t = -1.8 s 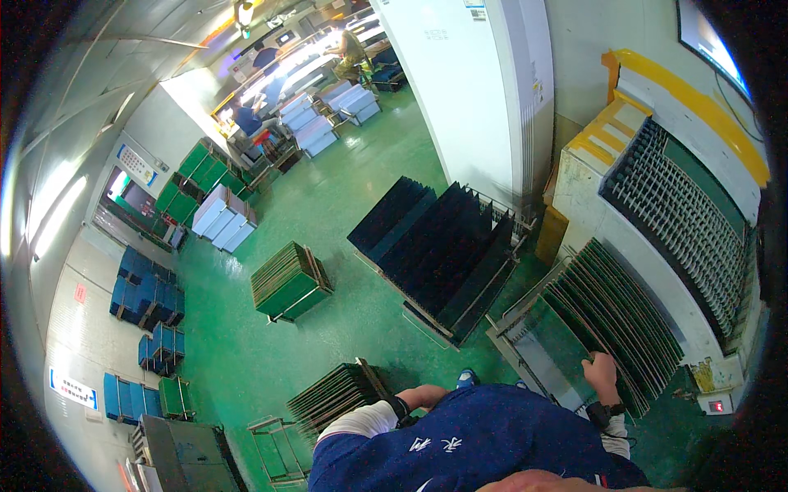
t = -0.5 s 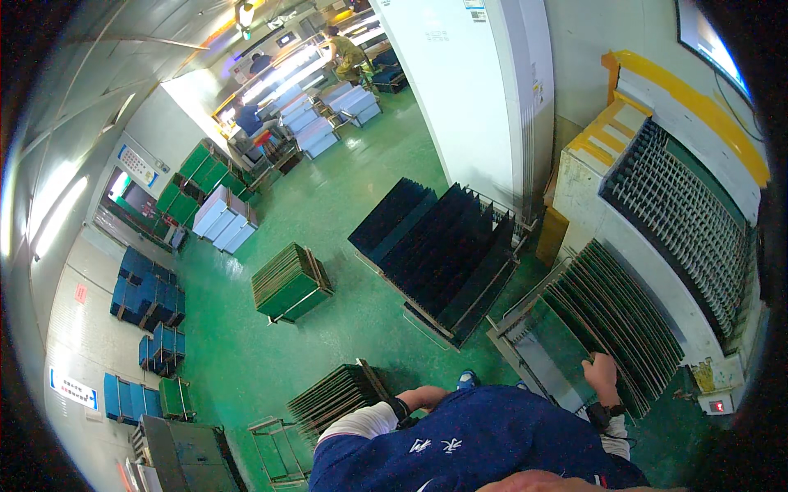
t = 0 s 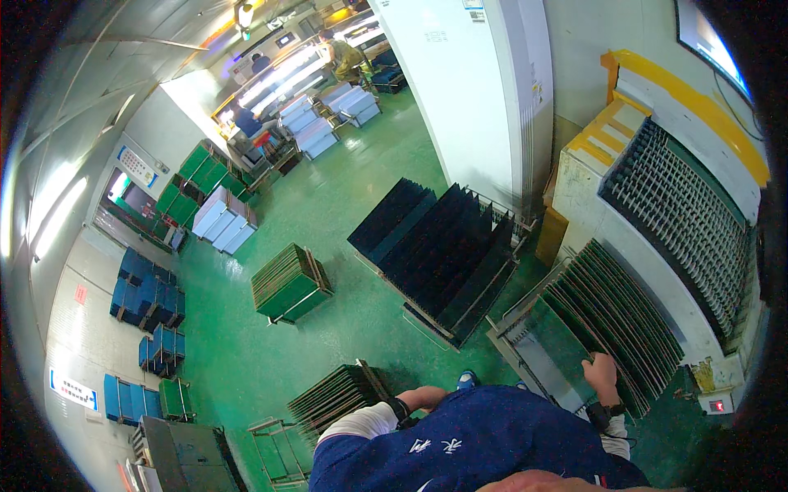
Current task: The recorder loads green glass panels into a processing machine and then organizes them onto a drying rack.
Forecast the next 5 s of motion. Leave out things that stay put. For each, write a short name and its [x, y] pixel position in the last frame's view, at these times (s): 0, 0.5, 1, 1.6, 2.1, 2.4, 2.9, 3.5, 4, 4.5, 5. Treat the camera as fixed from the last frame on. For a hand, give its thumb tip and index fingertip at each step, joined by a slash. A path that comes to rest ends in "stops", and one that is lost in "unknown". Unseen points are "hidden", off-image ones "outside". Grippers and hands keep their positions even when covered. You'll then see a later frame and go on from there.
green panel with copper edges: [566, 346] [567, 346] [564, 344] [568, 342] [595, 361] [663, 264] [690, 236] [698, 212] [702, 197] stops
left hand: [447, 412]/[454, 402] [448, 410]/[451, 406] [449, 408]/[453, 404] [447, 411]/[453, 404] [449, 395]/[454, 390] [451, 395]/[456, 390] [459, 403]/[462, 397] [463, 409]/[465, 403] [464, 407]/[467, 398] [452, 408]/[454, 403] [448, 407]/[453, 401]
right hand: [585, 365]/[594, 357] [585, 365]/[595, 357] [587, 363]/[596, 358] [588, 361]/[595, 356] [605, 367]/[611, 367] [706, 336]/[704, 328] [707, 269]/[706, 272] [701, 243]/[693, 244] [639, 306]/[633, 308] [589, 366]/[595, 352] [582, 378]/[589, 359]

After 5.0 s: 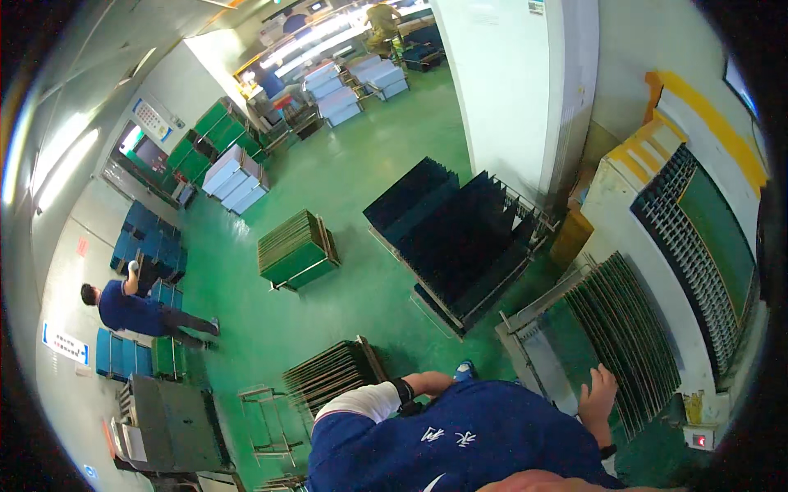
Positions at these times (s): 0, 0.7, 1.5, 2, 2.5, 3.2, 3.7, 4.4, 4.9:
green panel with copper edges: [568, 344] [568, 349] [650, 323] [702, 304] [705, 297] [713, 289] [714, 285] [710, 274] [710, 274]
left hand: [450, 399]/[455, 393] [452, 403]/[456, 396] [457, 403]/[465, 394] [469, 402]/[472, 394] [467, 404]/[467, 395] [462, 406]/[463, 398] [462, 404]/[463, 397] [460, 403]/[463, 395] [455, 399]/[461, 390]
right hand: [587, 388]/[597, 371] [592, 379]/[598, 376] [681, 376]/[683, 372] [692, 361]/[694, 356] [674, 338]/[667, 337] [679, 328]/[674, 330] [681, 322]/[675, 324] [624, 354]/[621, 351] [596, 373]/[607, 360]

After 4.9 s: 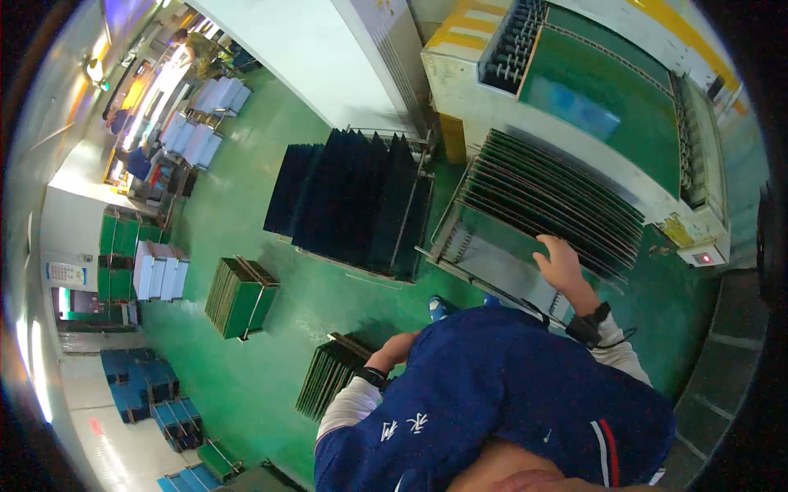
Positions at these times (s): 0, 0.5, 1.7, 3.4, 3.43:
green panel with copper edges: [523, 242] [526, 241] [528, 249] [593, 140] [599, 134]
right hand: [537, 256]/[542, 238] [539, 242]/[545, 239] [535, 266]/[534, 237] [667, 216]/[667, 206] [669, 218]/[671, 203]

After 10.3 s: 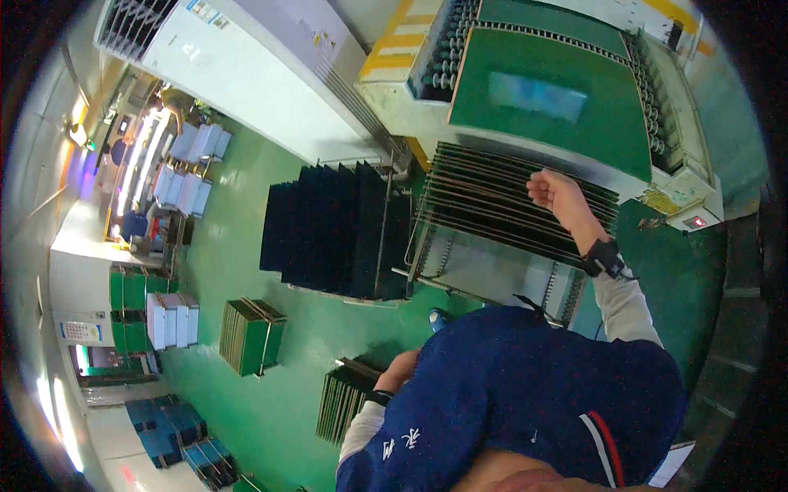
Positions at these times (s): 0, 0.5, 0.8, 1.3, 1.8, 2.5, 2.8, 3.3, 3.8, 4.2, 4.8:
left hand: [427, 361]/[428, 352] [422, 361]/[423, 352] [417, 364]/[418, 355] [410, 368]/[411, 357] stops
right hand: [547, 172]/[537, 178] [506, 254]/[506, 243] [503, 261]/[502, 248] [506, 261]/[509, 248] [511, 243]/[519, 239] stops

